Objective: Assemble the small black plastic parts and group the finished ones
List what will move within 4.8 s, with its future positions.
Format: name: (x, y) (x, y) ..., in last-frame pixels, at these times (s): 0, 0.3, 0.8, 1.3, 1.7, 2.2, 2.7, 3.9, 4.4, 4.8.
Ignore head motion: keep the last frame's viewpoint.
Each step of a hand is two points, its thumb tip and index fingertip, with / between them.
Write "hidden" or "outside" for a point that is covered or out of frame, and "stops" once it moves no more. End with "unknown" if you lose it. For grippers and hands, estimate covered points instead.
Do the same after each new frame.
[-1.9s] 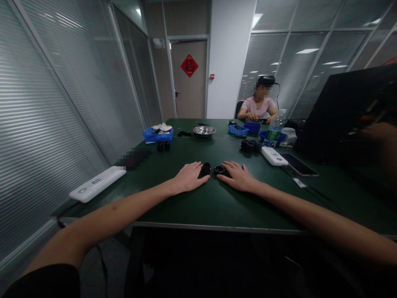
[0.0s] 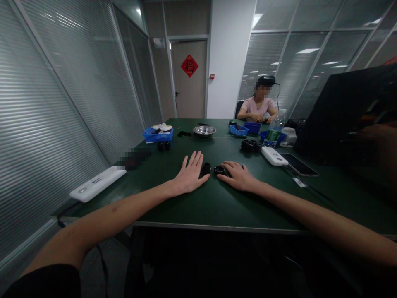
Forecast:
small round black plastic part: (206, 169) (206, 169) (206, 168) (207, 169) (210, 172) (210, 174) (210, 173) (215, 169) (213, 169) (199, 158)
small round black plastic cap: (220, 171) (220, 170) (220, 170) (219, 171) (219, 167) (213, 172) (213, 172) (216, 167) (213, 167) (200, 157)
left hand: (210, 175)/(205, 155) (210, 175)/(204, 156) (210, 173)/(205, 164) (211, 174)/(207, 168) (214, 179)/(212, 172) (214, 180)/(212, 176) (214, 178)/(213, 173) (214, 177)/(213, 165) (217, 186)/(222, 175) (205, 170)/(207, 161)
right hand: (218, 175)/(219, 166) (218, 175)/(220, 163) (218, 175)/(219, 164) (219, 175)/(218, 167) (222, 175)/(214, 161) (221, 179)/(207, 167) (219, 179)/(208, 165) (228, 167)/(219, 155) (226, 169)/(218, 159) (226, 169)/(217, 161)

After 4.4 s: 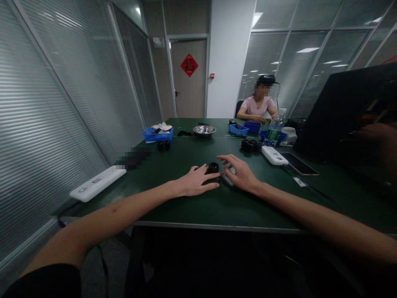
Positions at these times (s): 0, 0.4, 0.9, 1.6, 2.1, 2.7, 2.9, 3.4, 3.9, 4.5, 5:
small round black plastic part: (213, 169) (199, 158) (178, 148) (173, 147) (167, 146) (167, 146) (167, 146) hidden hidden hidden hidden
small round black plastic cap: (213, 166) (200, 156) (178, 146) (173, 146) (167, 144) (167, 144) (167, 144) hidden hidden hidden hidden
small black plastic assembly: hidden hidden hidden hidden hidden hidden hidden (247, 148) (247, 147) (248, 148) (208, 169)
left hand: (217, 185)/(222, 174) (205, 169)/(207, 160) (185, 153)/(184, 147) (189, 156)/(186, 152) (184, 154)/(181, 151) (184, 154)/(180, 150) (184, 155)/(180, 151) (197, 168)/(201, 162) (199, 172)/(207, 167) (199, 172)/(207, 167) (209, 180)/(212, 164)
right hand: (226, 168)/(218, 159) (226, 168)/(217, 161) (225, 169)/(216, 164) (224, 170)/(216, 167) (223, 172)/(216, 168) (223, 173)/(215, 169) (222, 174)/(215, 170) (244, 155)/(243, 145) (248, 153)/(252, 145) (248, 152)/(249, 149) (219, 172)/(215, 168)

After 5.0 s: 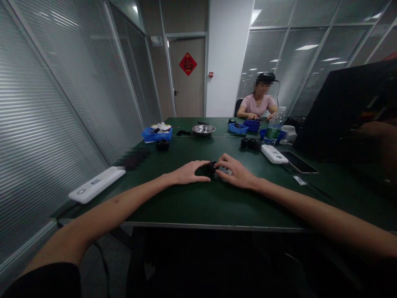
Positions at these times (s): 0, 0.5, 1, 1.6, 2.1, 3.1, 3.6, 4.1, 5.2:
left hand: (209, 179)/(212, 164) (211, 181)/(211, 173) stops

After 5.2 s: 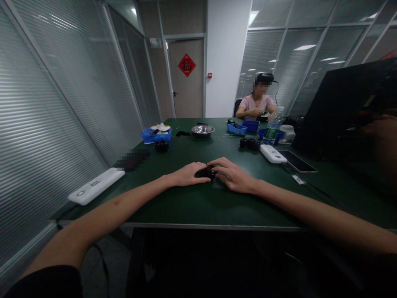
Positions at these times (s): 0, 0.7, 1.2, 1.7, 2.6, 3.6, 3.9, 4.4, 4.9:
right hand: (218, 176)/(210, 174) (215, 178)/(211, 175) (217, 178)/(211, 175) (218, 177)/(211, 175) (215, 178)/(211, 176) (216, 175)/(210, 166) stops

